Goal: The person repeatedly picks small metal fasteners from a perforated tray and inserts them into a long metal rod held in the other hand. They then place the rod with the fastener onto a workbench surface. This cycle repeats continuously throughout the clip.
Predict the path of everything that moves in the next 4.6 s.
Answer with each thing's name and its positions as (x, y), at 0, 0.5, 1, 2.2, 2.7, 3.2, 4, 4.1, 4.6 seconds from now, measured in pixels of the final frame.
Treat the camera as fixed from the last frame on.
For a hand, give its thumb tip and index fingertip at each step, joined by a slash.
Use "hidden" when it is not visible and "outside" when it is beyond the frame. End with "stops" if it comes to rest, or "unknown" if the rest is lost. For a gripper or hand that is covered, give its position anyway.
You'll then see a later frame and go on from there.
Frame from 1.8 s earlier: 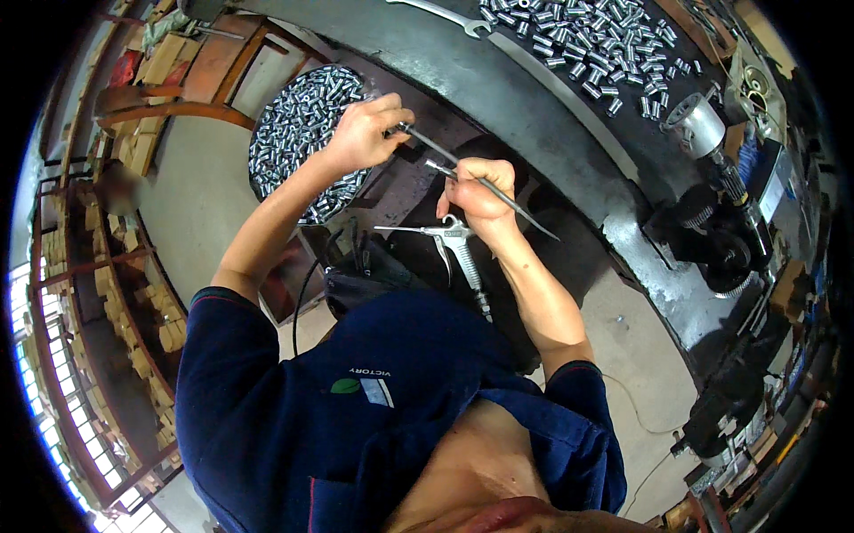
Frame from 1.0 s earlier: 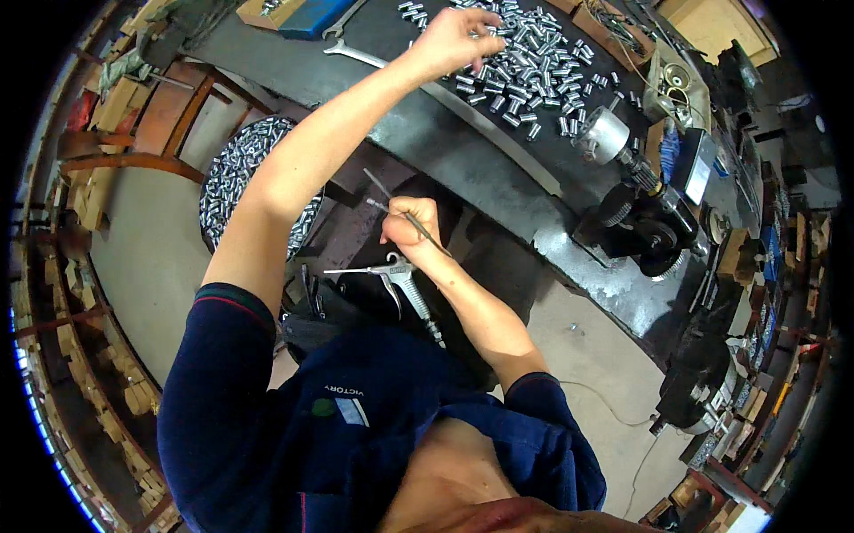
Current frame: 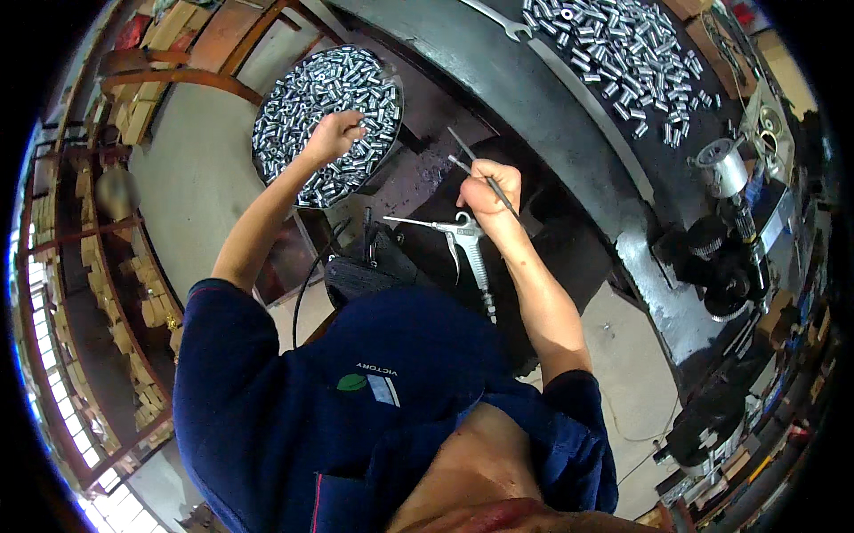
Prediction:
small metal sleeve fastener: (359, 125) (439, 149) (444, 154) (445, 151) (556, 66) hidden hidden hidden hidden
small metal sleeve fastener: hidden hidden hidden hidden hidden hidden (398, 126) (427, 138) (443, 148)
left hand: (365, 132)/(363, 124) (436, 158)/(444, 147) (449, 155)/(448, 163) (442, 151)/(466, 137) (553, 72)/(560, 55) (396, 55)/(404, 42) (387, 114)/(390, 112) (420, 121)/(435, 121) (449, 133)/(444, 145)

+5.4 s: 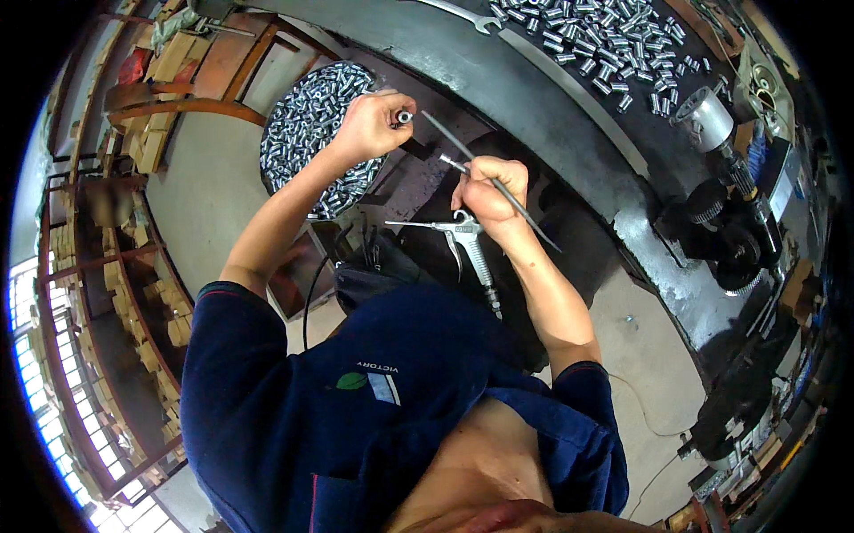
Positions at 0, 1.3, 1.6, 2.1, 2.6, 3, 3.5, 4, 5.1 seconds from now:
small metal sleeve fastener: (403, 117) outside hidden hidden hidden hidden hidden hidden hidden
small metal sleeve fastener: hidden hidden hidden hidden hidden (366, 124) (362, 127) (422, 148) (400, 124)
left hand: (408, 126)/(410, 110) outside (346, 134)/(351, 123) (368, 132)/(367, 125) (366, 133)/(358, 130) (366, 133)/(364, 127) (369, 126)/(365, 126) (416, 133)/(426, 147) (403, 133)/(408, 119)
right hand: (470, 185)/(487, 194) (467, 170)/(477, 185) (459, 179)/(470, 189) (461, 180)/(471, 192) (463, 176)/(471, 189) (462, 176)/(470, 190) (461, 176)/(469, 189) (458, 180)/(474, 189) (460, 191)/(480, 198)

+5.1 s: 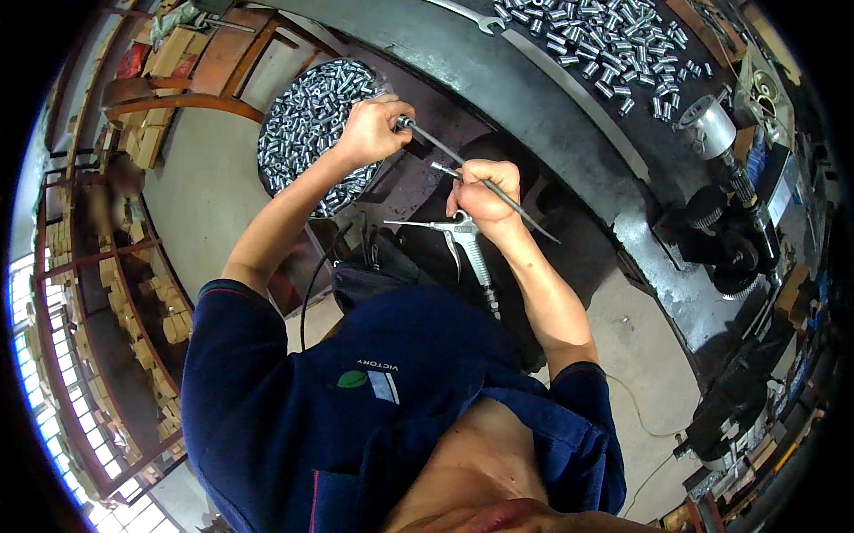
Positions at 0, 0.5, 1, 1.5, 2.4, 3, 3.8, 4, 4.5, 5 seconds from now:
small metal sleeve fastener: hidden hidden hidden (349, 125) (399, 132) (436, 153) (408, 122) (430, 145) (474, 60) hidden
left hand: (405, 132)/(410, 117) (404, 115)/(410, 101) (591, 0)/outside (355, 132)/(352, 125) (400, 143)/(404, 131) (444, 151)/(438, 167) (406, 129)/(415, 116) (428, 147)/(444, 132) (473, 65)/(479, 48) (434, 22)/(440, 5)
right hand: (462, 191)/(481, 198) (463, 182)/(476, 190) (460, 183)/(478, 188) (459, 182)/(472, 189) (456, 185)/(470, 191) (452, 180)/(475, 188) (462, 185)/(481, 197) (454, 175)/(468, 191) (461, 171)/(473, 188) (465, 176)/(477, 189)

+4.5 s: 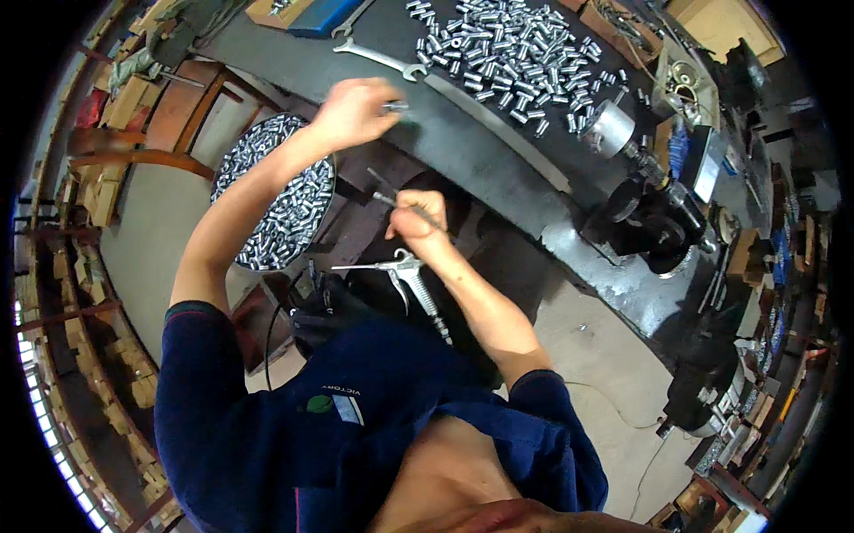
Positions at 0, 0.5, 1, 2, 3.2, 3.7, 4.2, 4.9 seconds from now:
small metal sleeve fastener: hidden hidden (309, 163) (356, 196) (341, 174) (325, 152) (487, 27) hidden
left hand: (396, 112)/(400, 95) (360, 76)/(365, 58) (315, 167)/(309, 167) (355, 178)/(360, 198) (342, 181)/(346, 165) (327, 159)/(330, 145) (487, 34)/(489, 31) (297, 173)/(300, 164)

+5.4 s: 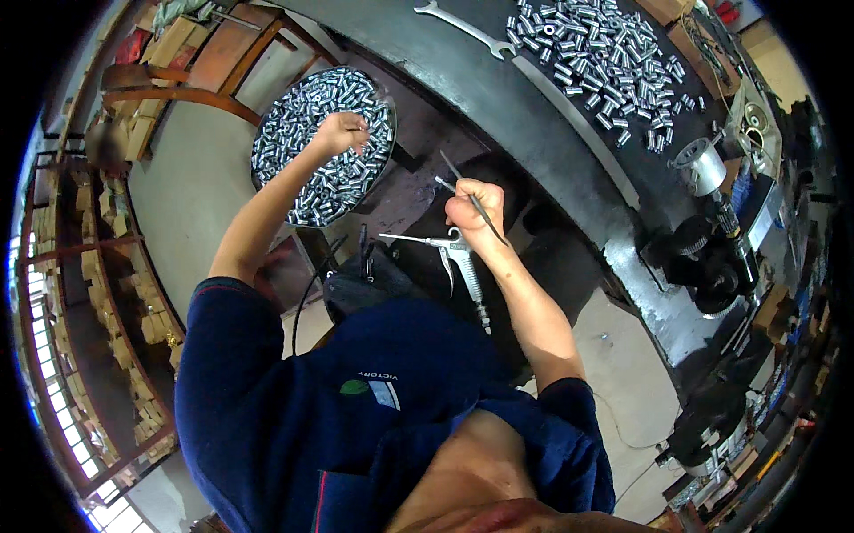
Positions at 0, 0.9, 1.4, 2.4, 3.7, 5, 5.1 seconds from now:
long thin metal file: (474, 199) (475, 200) (482, 192) (497, 197) (479, 196) stops
small metal sleeve fastener: (360, 136) (438, 170) (448, 166) (414, 147) hidden hidden hidden
left hand: (369, 138)/(366, 131) (443, 172)/(447, 169) (453, 164)/(456, 167) (414, 155)/(424, 139) (388, 80)/(390, 80) (423, 158)/(427, 170) (427, 158)/(429, 172)
right hand: (453, 203)/(467, 210) (453, 198)/(468, 208) (459, 188)/(466, 205) (471, 204)/(484, 218) (461, 200)/(474, 212) stops

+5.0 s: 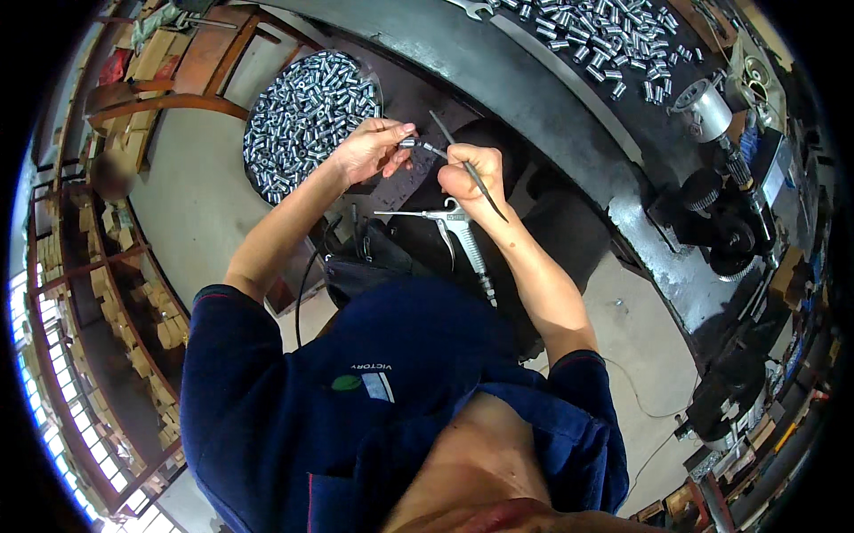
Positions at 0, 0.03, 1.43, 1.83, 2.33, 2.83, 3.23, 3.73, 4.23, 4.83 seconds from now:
small metal sleeve fastener: (408, 143) (410, 143) (407, 126) (381, 87) hidden hidden hidden hidden hidden hidden
small metal sleeve fastener: hidden hidden hidden hidden hidden (358, 102) (365, 103) (423, 138) (429, 135) (436, 142)
left hand: (409, 129)/(415, 142) (413, 129)/(417, 143) (408, 134)/(419, 117) (389, 95)/(392, 76) outside (362, 108)/(362, 96) (372, 111)/(374, 99) (424, 148)/(433, 137) (433, 125)/(432, 143) (438, 138)/(446, 141)

